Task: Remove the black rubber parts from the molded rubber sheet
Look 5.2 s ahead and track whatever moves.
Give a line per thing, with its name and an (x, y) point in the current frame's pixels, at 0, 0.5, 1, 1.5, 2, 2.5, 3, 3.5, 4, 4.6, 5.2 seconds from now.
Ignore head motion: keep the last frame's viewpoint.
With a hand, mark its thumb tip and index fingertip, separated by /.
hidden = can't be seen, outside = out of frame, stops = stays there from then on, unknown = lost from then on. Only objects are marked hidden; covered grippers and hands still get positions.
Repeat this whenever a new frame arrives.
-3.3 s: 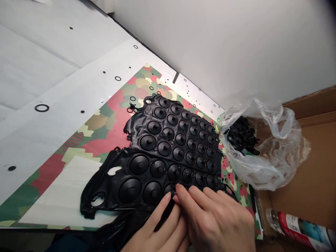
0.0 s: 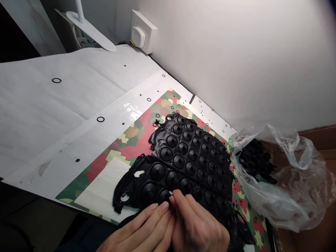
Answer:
metal tweezers: (171, 194) (164, 194) (155, 194) (150, 195) (150, 195) (149, 189) (153, 192) (152, 197) (150, 194) (151, 195) (155, 187)
right hand: (180, 200)/(174, 192) (185, 193)/(171, 192) (159, 197)/(158, 185) (161, 198)/(155, 185) (163, 197)/(157, 185) (162, 193)/(157, 185) (162, 197)/(156, 187) (163, 196)/(158, 185) (157, 199)/(153, 184) (166, 202)/(156, 184) (161, 194)/(158, 181)

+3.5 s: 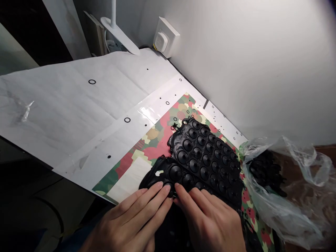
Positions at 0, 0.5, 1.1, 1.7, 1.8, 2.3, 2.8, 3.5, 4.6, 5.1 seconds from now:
metal tweezers: (174, 197) (173, 194) (172, 195) (175, 188) (176, 187) (178, 190) (184, 194) (177, 201) (189, 192) (224, 200)
left hand: (147, 214)/(172, 199) (149, 221)/(172, 202) (149, 220)/(172, 203) (151, 218)/(172, 200) (150, 217)/(172, 200) (153, 216)/(172, 199) (153, 217)/(174, 201) (148, 219)/(173, 206) (149, 218)/(176, 204) (146, 215)/(176, 204)
right hand: (187, 198)/(178, 186) (180, 200)/(174, 185) (188, 203)/(176, 185) (181, 195)/(179, 182) (183, 194)/(180, 182) (182, 193)/(177, 200) (189, 199)/(183, 199) (185, 207)/(178, 193) (196, 200)/(188, 188) (224, 198)/(219, 198)

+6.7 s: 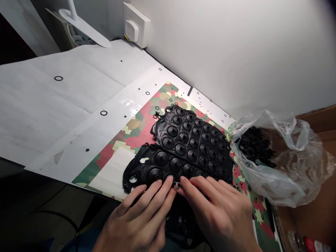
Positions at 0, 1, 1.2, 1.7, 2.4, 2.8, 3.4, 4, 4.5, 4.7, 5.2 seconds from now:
right hand: (184, 186)/(182, 180) (186, 188)/(182, 180) (186, 188)/(181, 181) (189, 191)/(181, 184) (183, 186)/(181, 182) (184, 186)/(181, 184) (183, 192)/(186, 209) (183, 184)/(182, 193) (181, 184)/(185, 201) (182, 183)/(186, 201) (185, 186)/(184, 193)

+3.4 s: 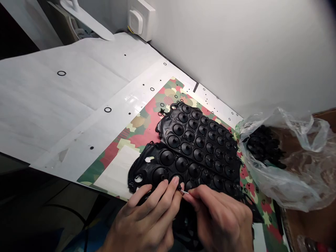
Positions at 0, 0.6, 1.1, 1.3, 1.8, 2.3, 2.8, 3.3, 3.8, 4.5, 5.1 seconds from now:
metal tweezers: (185, 193) (187, 186) (185, 187) (183, 185) (188, 186) (185, 186) (182, 186) (183, 187) (187, 185) (182, 186) (180, 186)
right hand: (192, 194)/(194, 211) (192, 186)/(189, 194) (190, 186)/(193, 203) (191, 185)/(194, 203) (193, 187)/(191, 194) (188, 188)/(195, 202) (195, 185)/(192, 197) (186, 185)/(197, 205) (194, 187)/(192, 191) (205, 190)/(187, 179) (205, 190)/(188, 183)

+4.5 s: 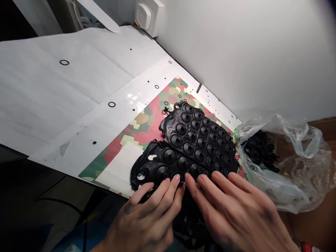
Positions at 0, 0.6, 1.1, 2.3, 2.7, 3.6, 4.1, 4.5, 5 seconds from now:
metal tweezers: (184, 185) (184, 185) (183, 186) (183, 187) (189, 183) (186, 183) (194, 182) (189, 183) (189, 182)
left hand: (173, 212)/(183, 189) (173, 213)/(184, 188) (174, 215)/(183, 190) (173, 212)/(184, 189) (171, 212)/(184, 190) (171, 209)/(184, 188) (169, 187)/(183, 178) (173, 177)/(174, 169) (172, 180)/(175, 168)
right hand: (208, 189)/(190, 178) (209, 190)/(190, 182) (209, 193)/(190, 183) (209, 184)/(190, 184) (200, 185)/(195, 181) (195, 184)/(195, 193) (193, 184)/(191, 181) (194, 186)/(191, 182) (196, 185)/(193, 181)

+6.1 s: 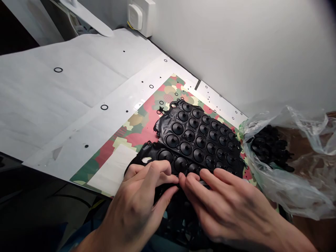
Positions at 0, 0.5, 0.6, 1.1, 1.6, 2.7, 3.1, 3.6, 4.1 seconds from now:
metal tweezers: (180, 186) (190, 186) (193, 187) (205, 187) (206, 185) (187, 186) stops
left hand: (167, 180)/(172, 176) (167, 181)/(173, 180) (167, 180)/(173, 179) (167, 180)/(172, 182) (168, 181)/(172, 184) (166, 178)/(171, 188) stops
right hand: (197, 193)/(189, 190) (198, 190)/(188, 186) (197, 189)/(187, 185) (202, 207)/(189, 193) (205, 193)/(193, 189) (201, 187)/(187, 178) (201, 187)/(187, 177) (204, 188)/(189, 179) (203, 188)/(189, 178)

